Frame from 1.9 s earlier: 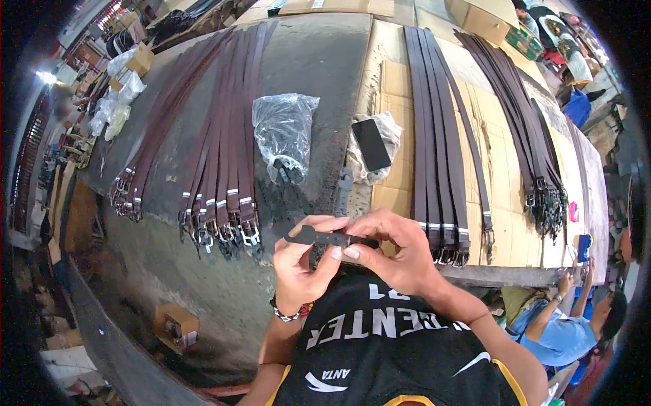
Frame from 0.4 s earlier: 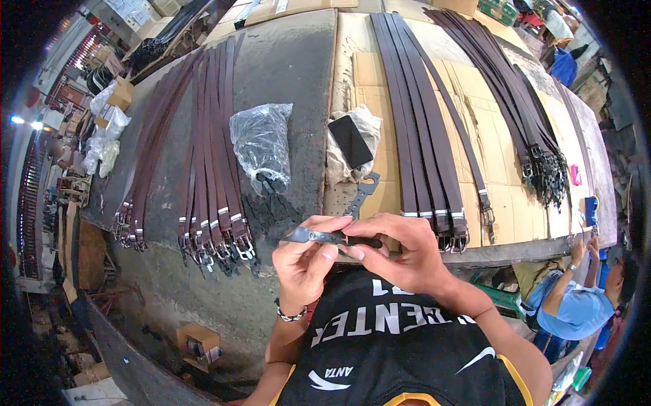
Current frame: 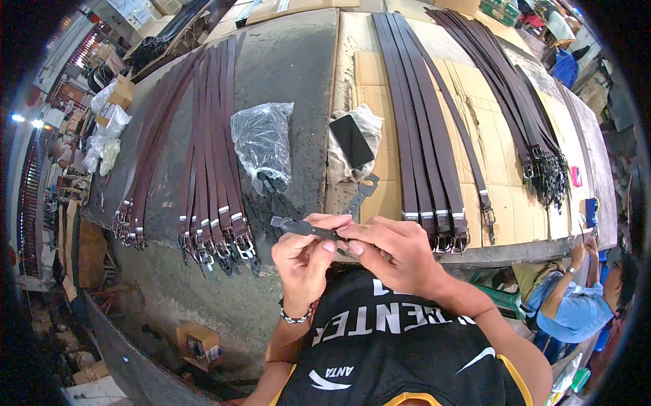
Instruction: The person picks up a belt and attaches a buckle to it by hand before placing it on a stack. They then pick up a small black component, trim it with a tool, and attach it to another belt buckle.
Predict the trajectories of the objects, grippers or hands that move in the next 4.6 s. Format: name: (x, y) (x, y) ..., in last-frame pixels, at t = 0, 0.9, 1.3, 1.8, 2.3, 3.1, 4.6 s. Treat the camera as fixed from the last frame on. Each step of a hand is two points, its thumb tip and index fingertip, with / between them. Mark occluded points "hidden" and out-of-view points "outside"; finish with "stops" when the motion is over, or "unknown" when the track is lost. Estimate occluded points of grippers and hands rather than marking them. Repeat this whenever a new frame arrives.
pair of black plastic belt hangers: (328, 231) (337, 221) (335, 220) (335, 222) (343, 204) (364, 203) (396, 191)
left hand: (333, 239)/(341, 217) (351, 236)/(345, 233) (353, 233)/(342, 236) (355, 235)/(347, 229) (362, 227)/(351, 215) (427, 222)/(434, 197) (467, 205)/(467, 197)
right hand: (355, 248)/(345, 233) (360, 229)/(358, 221) (361, 228)/(357, 218) (364, 231)/(364, 224) (371, 230)/(370, 212) (434, 230)/(446, 208) (502, 214)/(489, 202)

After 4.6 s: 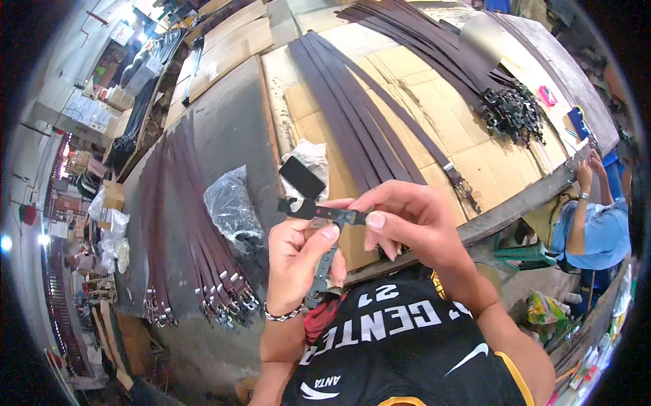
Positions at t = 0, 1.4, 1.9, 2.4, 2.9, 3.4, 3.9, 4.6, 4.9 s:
pair of black plastic belt hangers: (328, 217) (533, 173) stops
black plastic belt hanger: hidden hidden hidden hidden hidden (267, 257) (364, 246) (419, 214) (406, 212)
left hand: (334, 226)/(345, 214) (392, 223)/(388, 223) (367, 226)/(366, 226) (273, 285)/(273, 282) (265, 285)/(266, 291) (290, 271)/(294, 278) (364, 254)/(364, 267) (386, 247)/(369, 253) (384, 246)/(372, 252)
right hand: (373, 219)/(357, 213) (548, 191)/(546, 191) (532, 192)/(532, 192) (471, 155)/(468, 154) (369, 215)/(368, 213) (345, 243)/(342, 237) (376, 253)/(367, 238) (420, 222)/(419, 214) (412, 221)/(411, 214)

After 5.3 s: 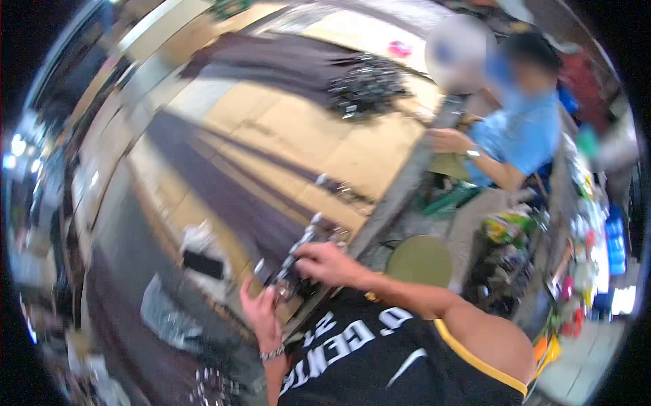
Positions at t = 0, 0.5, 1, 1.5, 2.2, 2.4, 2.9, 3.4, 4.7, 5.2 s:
black plastic belt hanger: (295, 266) (270, 285) (255, 287) (255, 278) (256, 282) (259, 284) (269, 291) (274, 301) (264, 315) (276, 318)
brown leather belt with buckle: (212, 206) (206, 210) (200, 211) (201, 194) (200, 195) (199, 195) (193, 191) (187, 190) (189, 191) (193, 189)
left hand: (270, 289)/(249, 276) (239, 288)/(237, 270) (249, 292)/(250, 276) (248, 282)/(254, 269) (236, 282)/(253, 276) (244, 284)/(254, 280) (261, 284)/(249, 267) (263, 290)/(252, 273) (255, 310)/(236, 288) (263, 305)/(234, 283)
right hand: (300, 263)/(297, 258) (277, 288)/(274, 288) (267, 292)/(257, 288) (267, 285)/(262, 286) (267, 284)/(267, 287) (266, 289)/(269, 293) (270, 296)/(274, 305) (268, 297)/(274, 310) (255, 272)/(258, 290) (258, 272)/(256, 275)

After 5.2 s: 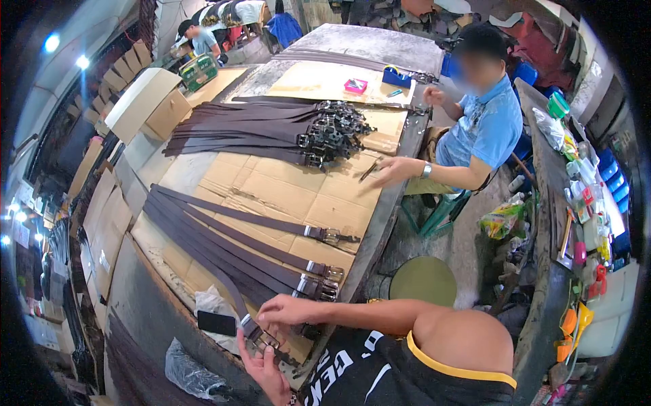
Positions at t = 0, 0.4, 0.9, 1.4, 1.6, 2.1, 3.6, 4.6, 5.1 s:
pair of black plastic belt hangers: (368, 171) (368, 171) (339, 200) (334, 204) (328, 204) (310, 216) (152, 315) hidden outside
black plastic belt hanger: (282, 355) (279, 362) (285, 361) (281, 364) (284, 365) (279, 363) hidden outside outside
brown leather belt with buckle: (195, 257) (207, 260) (212, 255) (209, 257) (211, 256) (201, 266) (187, 320) outside outside
left hand: (268, 346)/(241, 330) (265, 350)/(249, 338) (267, 348)/(257, 336) (267, 351)/(261, 341) (268, 350)/(262, 341) (264, 353)/(260, 344) (270, 393)/(259, 382) outside outside
right hand: (261, 319)/(261, 323) (348, 224)/(348, 221) (347, 200)/(352, 197) (345, 196)/(348, 194) (335, 197)/(334, 193) (324, 217)/(325, 209) (153, 297)/(153, 300) unknown

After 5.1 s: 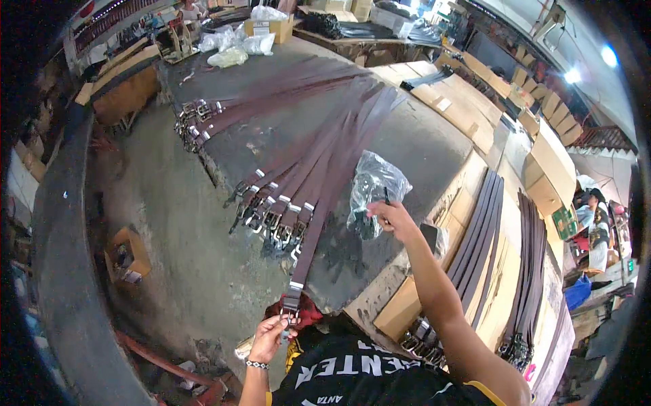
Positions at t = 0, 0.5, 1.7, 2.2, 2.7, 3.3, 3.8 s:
pair of black plastic belt hangers: (387, 203) (414, 254) (462, 333) (442, 352) (448, 370) (456, 379) (465, 335)
black plastic belt hanger: (284, 335) (294, 267) hidden hidden hidden hidden hidden
brown leather belt with buckle: (332, 188) (351, 172) (418, 191) stops
brown leather belt with buckle: (465, 249) (465, 249) (465, 249) (462, 260) (469, 259) (467, 260) (482, 255)
left hand: (286, 322)/(292, 318) (296, 248)/(303, 248) (426, 337)/(416, 332) (448, 330)/(441, 335) (460, 340)/(452, 347) (445, 337)/(445, 333) (478, 315)/(482, 316)
right hand: (375, 209)/(371, 211) (404, 258)/(398, 256) (470, 329)/(466, 324) (450, 341)/(443, 341) (454, 364)/(448, 366) (462, 371)/(458, 372) (465, 340)/(460, 337)

